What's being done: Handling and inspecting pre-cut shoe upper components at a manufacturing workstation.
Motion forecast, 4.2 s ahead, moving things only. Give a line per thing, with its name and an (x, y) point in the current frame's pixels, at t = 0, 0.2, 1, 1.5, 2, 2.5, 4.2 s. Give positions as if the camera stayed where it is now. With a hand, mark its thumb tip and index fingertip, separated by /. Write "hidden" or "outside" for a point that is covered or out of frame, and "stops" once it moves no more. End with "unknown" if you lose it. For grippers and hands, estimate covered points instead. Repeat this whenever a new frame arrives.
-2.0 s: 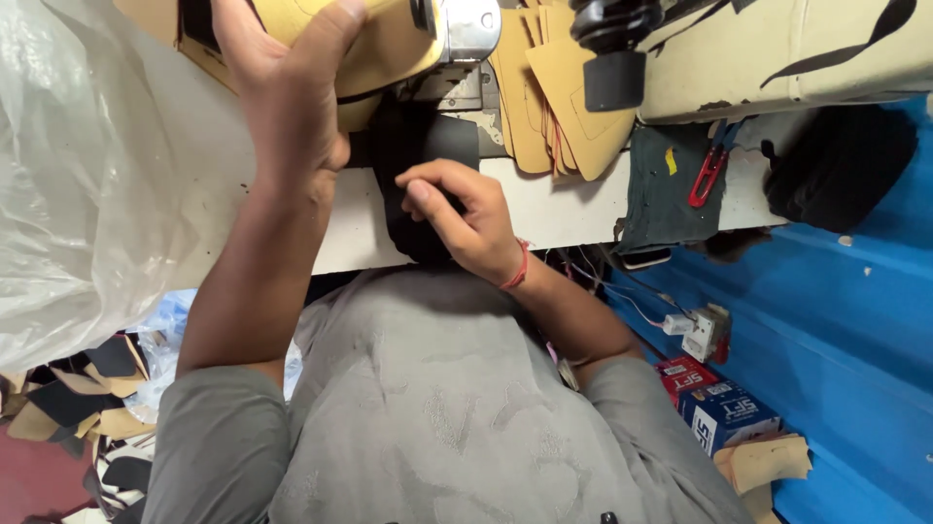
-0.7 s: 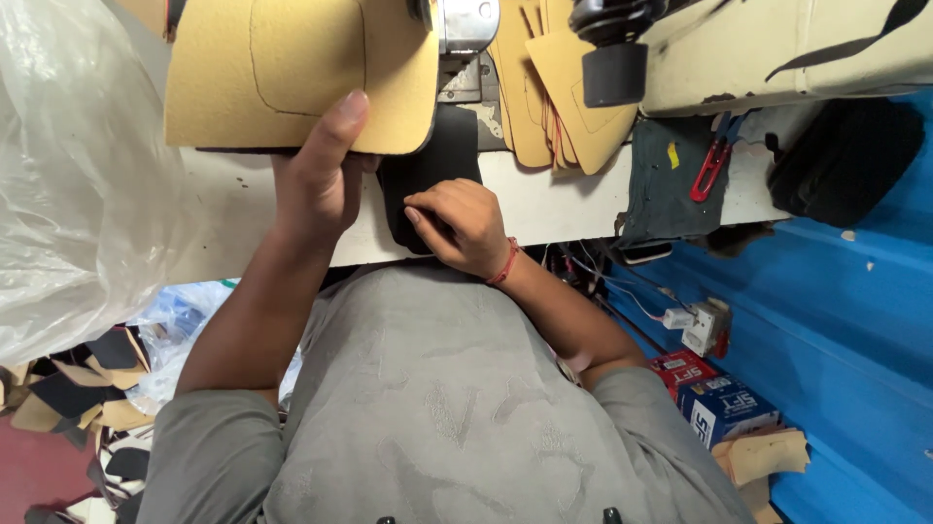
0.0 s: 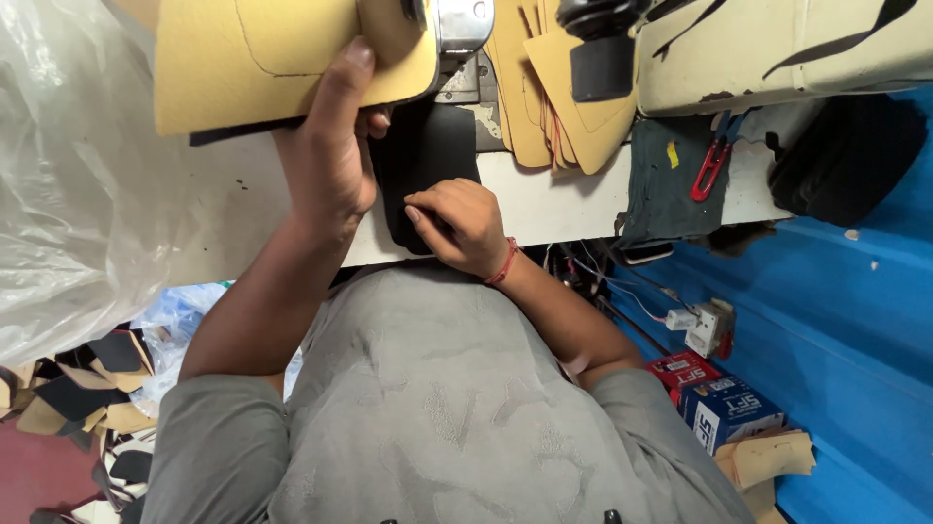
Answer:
tan shoe upper with black lining: (292, 47) (288, 36) (317, 91) (326, 96) (359, 108) (354, 62) hidden
left hand: (353, 53)/(343, 36) (304, 61)/(344, 69) (356, 122)/(423, 163) (283, 63)/outside (365, 168)/(324, 96) (357, 106)/(319, 47) unknown
right hand: (409, 210)/(412, 203) (410, 211)/(413, 204) (416, 224)/(422, 207) (407, 216)/(386, 177) (440, 208)/(421, 211) (447, 159)/(429, 173) (838, 95)/(931, 89)

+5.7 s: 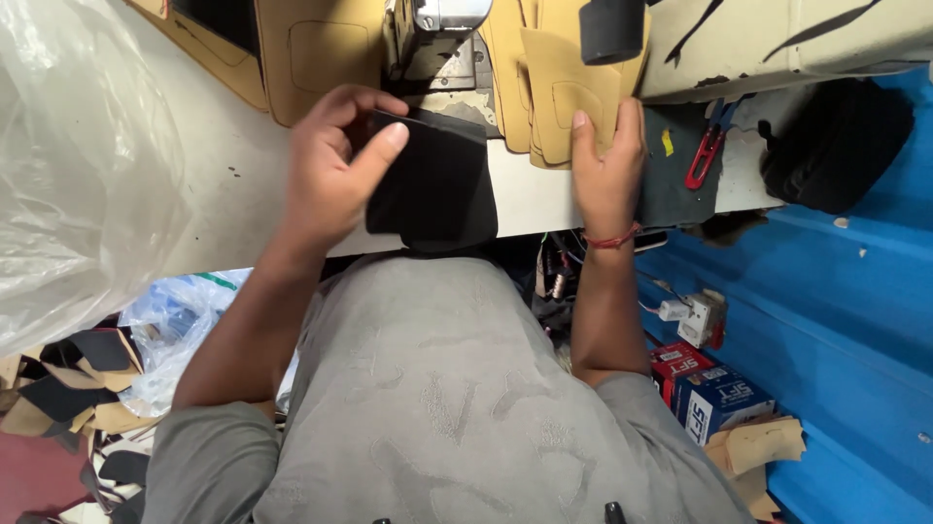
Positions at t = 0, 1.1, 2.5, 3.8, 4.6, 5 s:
tan shoe upper with stitched square: (569, 95) (602, 152) (401, 164) (357, 74) (355, 74) (351, 61)
black lining piece: (430, 178) (430, 182) (473, 148) hidden hidden hidden
left hand: (401, 137)/(396, 108) (412, 184)/(430, 167) (352, 150)/(380, 119) (306, 46)/outside (320, 88)/(341, 47) (345, 108)/(372, 79)
right hand: (582, 115)/(601, 103) (630, 153)/(624, 131) (466, 202)/(481, 169) (874, 84)/outside (458, 160)/(441, 162) (446, 160)/(431, 170)

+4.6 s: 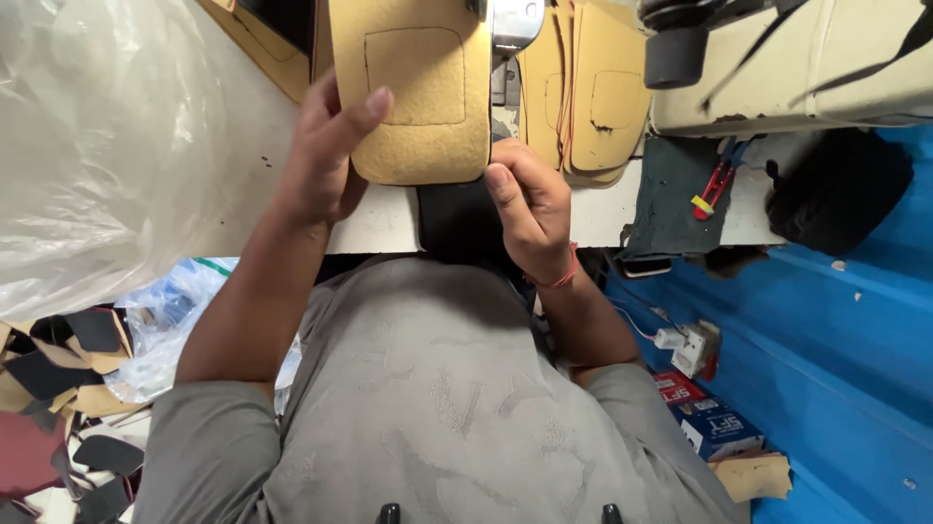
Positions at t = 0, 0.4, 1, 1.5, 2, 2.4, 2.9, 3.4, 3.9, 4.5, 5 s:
tan shoe upper with stitched square: (414, 80) (411, 68) (417, 21) (416, 22) (400, 22) (393, 6) (337, 21) (347, 93) (337, 111) stops
metal bobbin cover plate: (518, 19) (518, 19) (518, 19) (518, 19) (518, 19) (518, 19) (518, 19) (518, 19) (518, 19) outside outside
left hand: (375, 89)/(395, 53) (394, 110)/(420, 85) (400, 39)/outside outside (380, 13)/outside (371, 8)/outside (339, 42)/(343, 7) (364, 124)/(376, 121) (315, 161)/(210, 126) (299, 156)/(294, 143) (302, 152)/(302, 146)
right hand: (494, 169)/(476, 169) (483, 168)/(466, 176) (488, 106)/(464, 122) (460, 198)/(455, 195) (446, 196)/(448, 191) (614, 181)/(640, 161) (608, 166)/(626, 143) (607, 180)/(621, 157) (549, 97)/(570, 34) outside outside

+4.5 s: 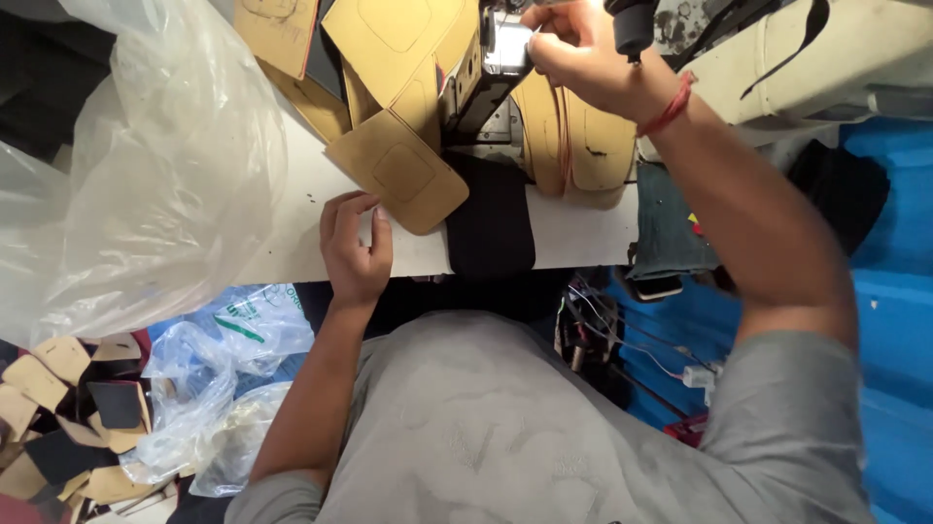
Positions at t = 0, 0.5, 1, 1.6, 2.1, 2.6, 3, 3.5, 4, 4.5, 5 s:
metal bobbin cover plate: (510, 42) (529, 50) (542, 41) (534, 44) (560, 62) (582, 78) (596, 87) (595, 140) stops
small metal bobbin: hidden hidden hidden hidden hidden hidden hidden (521, 40) (538, 216) (542, 216) (600, 227)
left hand: (377, 212)/(374, 202) (378, 209)/(378, 204) (383, 212)/(382, 205) (387, 212)/(386, 205) (383, 203)/(380, 197) (499, 74)/(495, 42) (487, 66)/(501, 27) (487, 61)/(513, 7) (520, 232)/(542, 206) (536, 226)/(544, 207) (584, 212)/(590, 231)
right hand: (529, 45)/(524, 32) (549, 44)/(548, 39) (553, 50)/(546, 40) (546, 42)/(539, 49) (559, 42)/(560, 47) (531, 31)/(523, 65) (606, 84)/(602, 102) (773, 171)/(790, 164) (753, 128)/(763, 117) (806, 113)/(816, 107) (626, 237)/(621, 221)

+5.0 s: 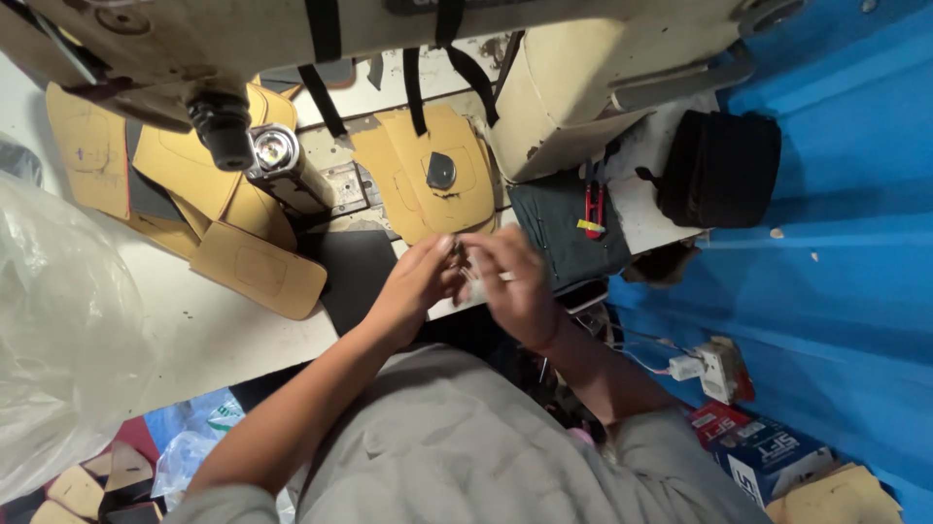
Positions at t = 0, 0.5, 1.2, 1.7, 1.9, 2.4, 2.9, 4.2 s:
small metal bobbin: (458, 250) (477, 237) hidden hidden hidden hidden hidden hidden
left hand: (443, 239)/(460, 254) (458, 226)/(479, 239) (409, 286)/(405, 273) (411, 286)/(409, 277) (413, 287)/(410, 277) (411, 295)/(411, 286) (446, 375)/(447, 355) (456, 320)/(457, 297)
right hand: (475, 254)/(467, 240) (469, 245)/(475, 220) (669, 77)/(673, 61) (639, 83)/(657, 60) (625, 92)/(645, 67) (660, 120)/(689, 85) (708, 76)/(702, 70) (667, 82)/(673, 56)

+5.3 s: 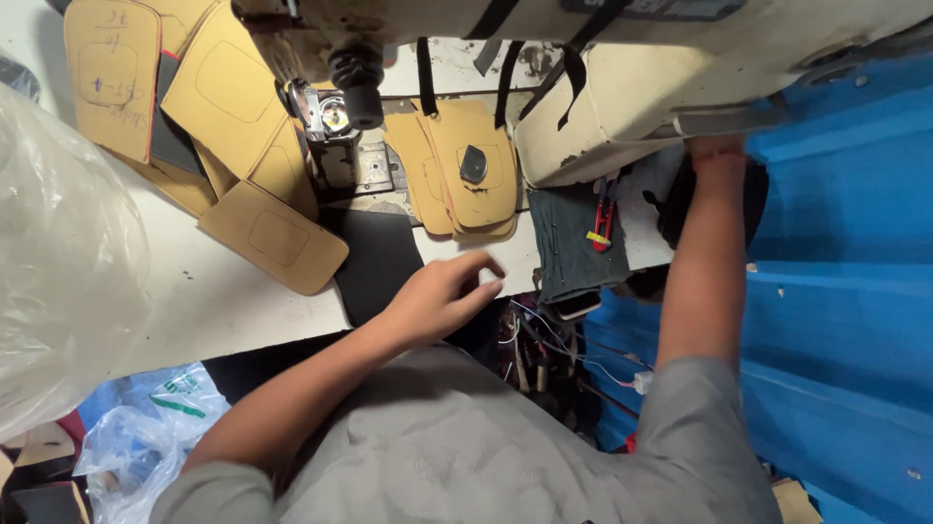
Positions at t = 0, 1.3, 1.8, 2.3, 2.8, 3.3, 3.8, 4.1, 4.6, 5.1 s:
small metal bobbin with thread: hidden hidden hidden hidden hidden (473, 283) (363, 291) (359, 283) (363, 144) (366, 145)
left hand: (497, 289)/(497, 276) (416, 320)/(423, 306) (409, 315)/(411, 304) (355, 329)/(366, 322) (382, 368)/(391, 361) (172, 350)/(186, 360) (341, 268)/(358, 273) (310, 272)/(329, 278) (281, 398)/(331, 360) (424, 447)/(444, 424)
right hand: (684, 110)/(697, 85) (722, 95)/(722, 74) (695, 98)/(709, 75) (670, 114)/(680, 94) (566, 221)/(573, 211) (472, 277)/(492, 282) (377, 320)/(370, 306) (368, 299)/(355, 289) (369, 140)/(372, 124) (438, 175)/(428, 180)

